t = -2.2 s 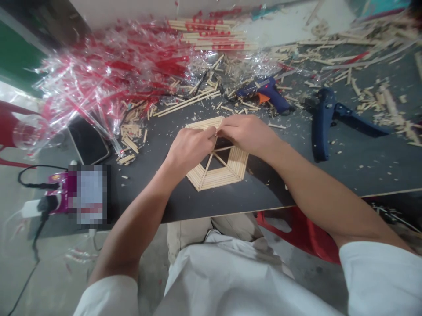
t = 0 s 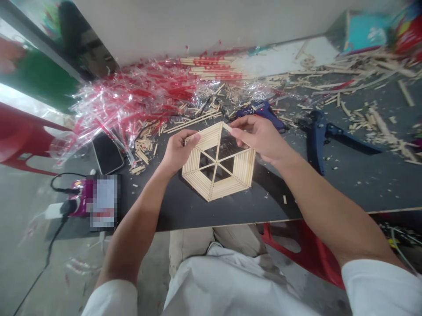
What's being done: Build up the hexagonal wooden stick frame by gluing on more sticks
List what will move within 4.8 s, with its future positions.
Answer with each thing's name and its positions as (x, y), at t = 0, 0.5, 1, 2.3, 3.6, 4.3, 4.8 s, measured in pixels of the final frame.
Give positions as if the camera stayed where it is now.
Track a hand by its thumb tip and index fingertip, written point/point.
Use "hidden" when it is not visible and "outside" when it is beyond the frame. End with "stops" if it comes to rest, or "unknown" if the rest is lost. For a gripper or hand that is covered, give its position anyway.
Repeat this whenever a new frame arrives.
hexagonal wooden stick frame: (217, 162) (220, 169) (218, 176) (216, 178) (217, 169) stops
left hand: (202, 135)/(200, 137) (209, 139)/(207, 137) (220, 159)/(210, 149) (218, 163)/(210, 154) (212, 154)/(207, 155) (214, 157)/(209, 153) (211, 144)/(208, 154)
right hand: (226, 132)/(231, 130) (223, 156)/(227, 150) (219, 162)/(221, 157) (217, 167)/(219, 160) (218, 155)/(222, 147) stops

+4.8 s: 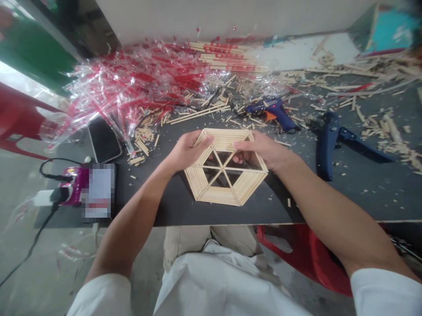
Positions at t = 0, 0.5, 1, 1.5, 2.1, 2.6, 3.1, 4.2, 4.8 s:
left hand: (219, 138)/(213, 149) (216, 134)/(209, 150) (214, 148)/(214, 142) (213, 147)/(209, 134) (214, 159)/(213, 137) (214, 163)/(214, 138) (216, 158)/(214, 137) (217, 157)/(212, 138) (213, 162)/(212, 144)
right hand: (229, 150)/(231, 145) (229, 152)/(230, 144) (227, 146)/(227, 141) (228, 146)/(227, 142) (223, 159)/(224, 147) (223, 158)/(226, 147) (223, 155)/(226, 144) (224, 155)/(227, 142) (225, 162)/(224, 151)

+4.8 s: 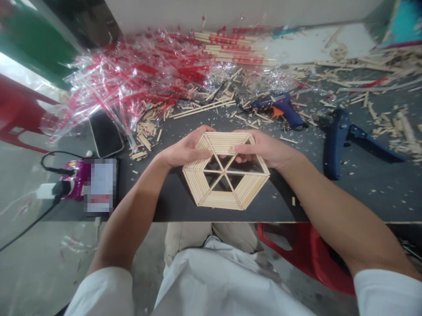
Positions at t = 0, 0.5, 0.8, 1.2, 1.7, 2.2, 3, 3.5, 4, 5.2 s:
left hand: (217, 158)/(216, 140) (220, 157)/(215, 139) (217, 160)/(216, 140) (220, 156)/(215, 140) (217, 153)/(214, 139) (219, 156)/(214, 142) (218, 156)/(214, 144) (217, 147)/(213, 139) (223, 155)/(214, 136) (217, 147)/(216, 152)
right hand: (230, 158)/(228, 147) (230, 157)/(228, 146) (229, 157)/(225, 146) (229, 157)/(230, 144) (230, 159)/(230, 147) (224, 158)/(232, 143) (223, 158)/(233, 142) (225, 156)/(232, 141) (227, 161)/(232, 139) (232, 152)/(234, 136)

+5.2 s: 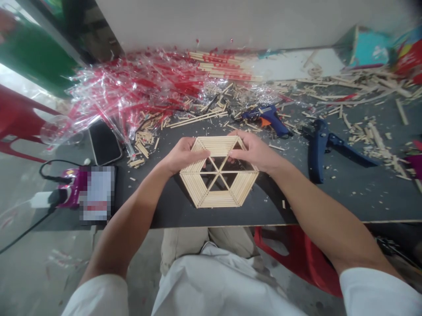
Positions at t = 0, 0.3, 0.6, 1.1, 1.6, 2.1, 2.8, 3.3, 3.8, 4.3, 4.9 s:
hexagonal wooden stick frame: (218, 172) (219, 172) (218, 172) (219, 172) (218, 173) (218, 174) (219, 173) (218, 170) (218, 173) (220, 170) (207, 193)
left hand: (211, 154)/(211, 159) (213, 157)/(211, 159) (213, 155)/(210, 159) (214, 155)/(211, 158) (217, 157)/(212, 160) (216, 157)/(211, 160) (218, 151)/(212, 153) (215, 145)/(210, 147) (214, 147)/(209, 149) (205, 129)/(194, 148) (217, 142)/(203, 157)
right hand: (225, 159)/(227, 144) (226, 159)/(230, 144) (224, 159)/(228, 145) (222, 158)/(226, 145) (225, 160)/(227, 147) (223, 160)/(227, 146) (220, 154)/(227, 149) (225, 143)/(229, 144) (224, 153)/(230, 150) (232, 137)/(236, 142) (221, 158)/(221, 145)

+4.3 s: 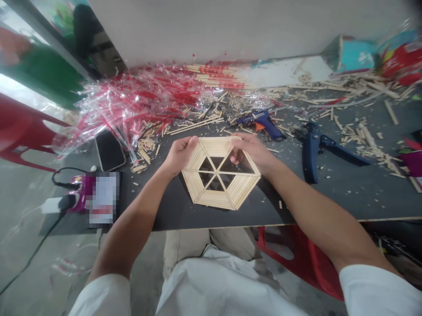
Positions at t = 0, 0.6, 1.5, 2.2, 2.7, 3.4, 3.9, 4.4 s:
hexagonal wooden stick frame: (217, 173) (205, 195) (198, 214) (198, 213) (198, 212) (198, 211) (212, 190) (217, 167)
left hand: (202, 136)/(193, 153) (213, 147)/(202, 162) (217, 173)/(213, 181) (216, 172)/(210, 180) (216, 173)/(211, 180) (214, 169)/(212, 181) (211, 149)/(201, 162) (196, 132)/(194, 138)
right hand: (226, 142)/(231, 147) (217, 162)/(217, 149) (216, 177)/(209, 182) (216, 175)/(210, 175) (217, 176)/(208, 178) (216, 175)/(208, 179) (223, 156)/(215, 151) (229, 131)/(226, 136)

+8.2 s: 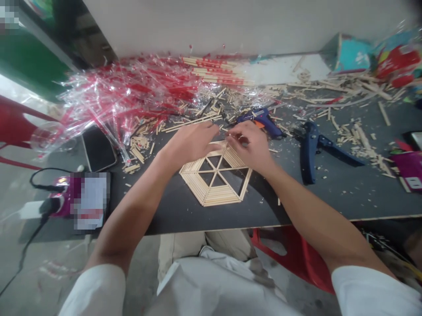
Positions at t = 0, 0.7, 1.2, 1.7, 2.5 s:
left hand: (218, 146)/(214, 138) (211, 137)/(209, 140) (207, 132)/(204, 141) (225, 146)/(223, 140) (187, 115)/(196, 111)
right hand: (226, 138)/(226, 137) (226, 138)/(228, 136) (225, 141)/(221, 138) (229, 138)/(228, 141) (239, 132)/(240, 136)

